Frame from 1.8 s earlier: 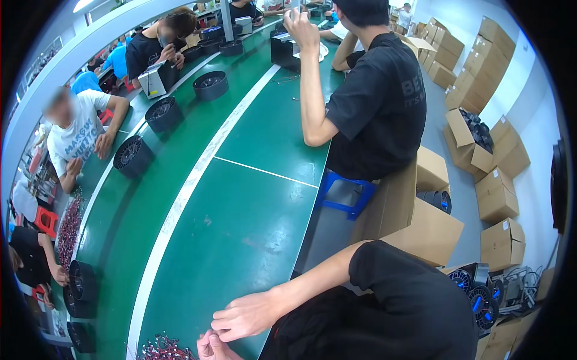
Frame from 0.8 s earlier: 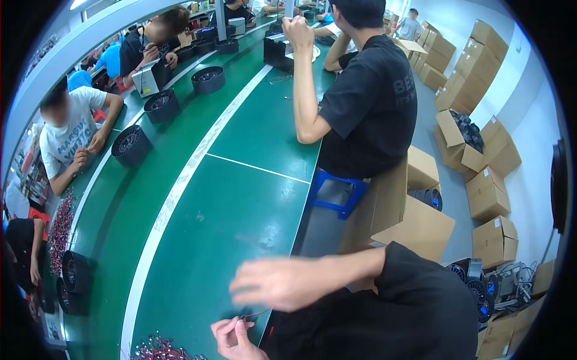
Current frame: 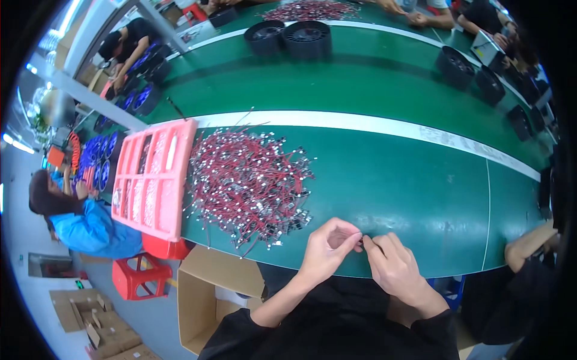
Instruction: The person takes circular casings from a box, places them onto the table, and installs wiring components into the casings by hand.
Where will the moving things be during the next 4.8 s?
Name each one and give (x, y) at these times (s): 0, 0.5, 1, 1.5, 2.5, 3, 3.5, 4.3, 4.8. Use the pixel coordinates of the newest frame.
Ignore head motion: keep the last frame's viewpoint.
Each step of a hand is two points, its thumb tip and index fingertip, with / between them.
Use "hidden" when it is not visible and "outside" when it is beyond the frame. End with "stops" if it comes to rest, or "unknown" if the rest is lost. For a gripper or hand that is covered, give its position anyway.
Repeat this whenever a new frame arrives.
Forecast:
thin red and black wire with connector: (362, 239) (378, 243) (399, 260) (418, 280) (418, 268) (416, 274) (385, 272) (307, 262) (354, 271)
black round casing with blue battery: hidden hidden hidden hidden outside outside outside (410, 180) (394, 192)
black round casing with blue battery: hidden hidden hidden hidden outside outside outside (461, 178) (485, 193)
left hand: (358, 235)/(355, 232) (373, 240)/(371, 233) (396, 260)/(394, 257) (420, 272)/(416, 272) (422, 258)/(415, 257) (420, 264)/(413, 263) (395, 278)/(391, 276) (301, 263)/(295, 264) (337, 271)/(330, 271)
right hand: (370, 253)/(367, 236) (391, 253)/(389, 240) (399, 271)/(403, 267) outside outside outside outside (454, 194)/(457, 194) (412, 260)/(421, 234)

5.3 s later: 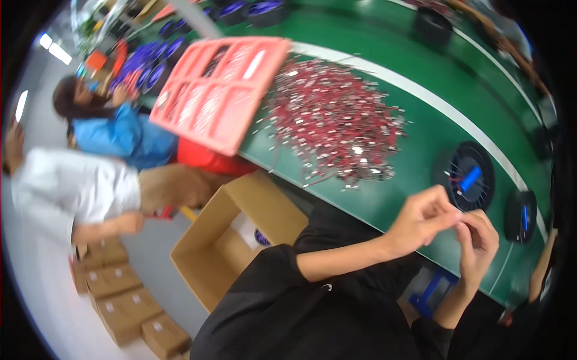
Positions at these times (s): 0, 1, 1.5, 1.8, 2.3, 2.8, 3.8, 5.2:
thin red and black wire with connector: (463, 213) (442, 195) (432, 187) (428, 177) (428, 177) (427, 178) (438, 177) (434, 176)
black round casing with blue battery: (466, 178) (469, 186) (447, 213) (445, 214) (445, 211) (447, 213) (445, 214) (452, 210)
left hand: (455, 215)/(447, 216) (457, 161)/(457, 153) (422, 189)/(425, 173) (419, 183)/(422, 170) (424, 181)/(423, 173) (422, 182)/(422, 175) (429, 181)/(427, 171) (428, 179)/(426, 171)
right hand: (453, 228)/(456, 221) (491, 185)/(488, 186) (444, 185)/(441, 188) (435, 177)/(434, 179) (439, 186)/(440, 177) (440, 186)/(440, 178) (447, 182)/(447, 176) (411, 245)/(439, 202)

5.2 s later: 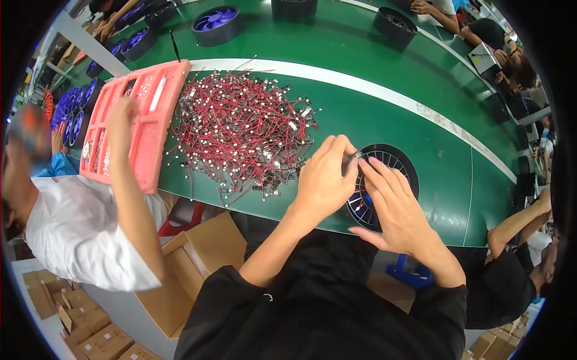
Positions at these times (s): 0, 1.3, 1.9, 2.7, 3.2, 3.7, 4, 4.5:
black round casing with blue battery: (382, 187) (392, 57) (437, 78) stops
black round casing with blue battery: hidden hidden hidden outside (325, 355) (396, 341) (462, 183) (474, 159)
black round casing with blue battery: hidden hidden hidden outside outside outside (465, 270) (470, 211)
left hand: (353, 161)/(347, 154) (266, 125)/(260, 124) (360, 172)/(360, 161) (334, 354)/(336, 354) (336, 359)/(338, 356) (406, 319)/(406, 318) (458, 139)/(447, 138) (467, 137)/(459, 134)
right hand: (354, 232)/(371, 180) (380, 55)/(399, 42) (422, 247)/(434, 224) outside outside outside (483, 279)/(483, 277) (484, 229)/(481, 231)

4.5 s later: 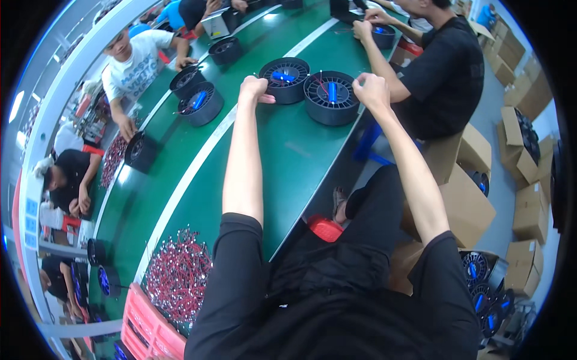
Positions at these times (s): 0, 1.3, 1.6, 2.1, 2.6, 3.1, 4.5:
black round casing with blue battery: (285, 80) (297, 68) stops
black round casing with blue battery: (332, 97) (341, 81) stops
black round casing with blue battery: hidden (434, 297) (449, 294) (308, 145) (257, 101) (266, 96) (270, 94)
black round casing with blue battery: hidden (457, 341) (467, 326) (404, 167) (315, 108) (323, 112) (327, 118)
left hand: (263, 83)/(262, 88) (433, 304)/(434, 296) (454, 294)/(449, 291) (308, 158)/(297, 144) (277, 113)/(271, 107) (277, 97)/(280, 88) (292, 141)/(292, 154)
right hand: (356, 81)/(360, 84) (443, 342)/(449, 343) (464, 341)/(470, 338) (405, 198)/(412, 184) (304, 134)/(303, 126) (300, 138)/(302, 122) (428, 231)/(421, 223)

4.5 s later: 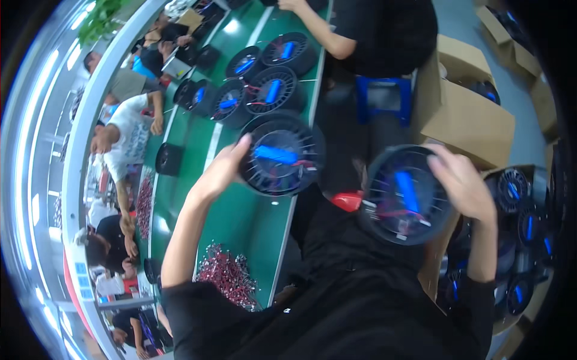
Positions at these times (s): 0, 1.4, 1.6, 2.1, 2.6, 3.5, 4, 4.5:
black round casing with blue battery: (279, 155) (215, 145) stops
black round casing with blue battery: (406, 193) (258, 148) stops
black round casing with blue battery: hidden (491, 221) (483, 219) (484, 219) (408, 74) (216, 92) stops
black round casing with blue battery: hidden (450, 291) (447, 293) (452, 294) (478, 182) (259, 80) stops
left hand: (250, 132)/(264, 142) (486, 234)/(491, 225) (460, 229)/(468, 222) (475, 236)/(482, 228) (395, 23)/(372, 44) unknown
right hand: (433, 160)/(427, 155) (445, 283)/(461, 269) (448, 282)/(458, 268) (456, 291)/(456, 274) (498, 152)/(487, 131) (375, 49)/(373, 61) (434, 74)/(433, 70) (421, 120)/(425, 124)

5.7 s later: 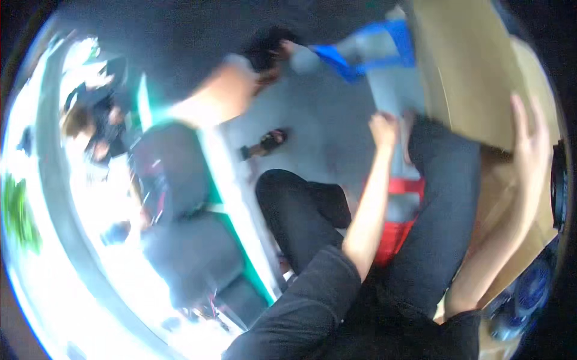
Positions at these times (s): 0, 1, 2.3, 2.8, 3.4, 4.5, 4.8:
black round casing with blue battery: hidden hidden hidden hidden outside (132, 210) (121, 257)
black round casing with blue battery: hidden hidden (538, 280) hidden (142, 354) (137, 201) (123, 263)
left hand: (417, 134)/(416, 138) (268, 344)/(251, 341) (546, 221)/(547, 213) unknown
right hand: (469, 80)/(483, 71) (507, 88)/(511, 69) unknown

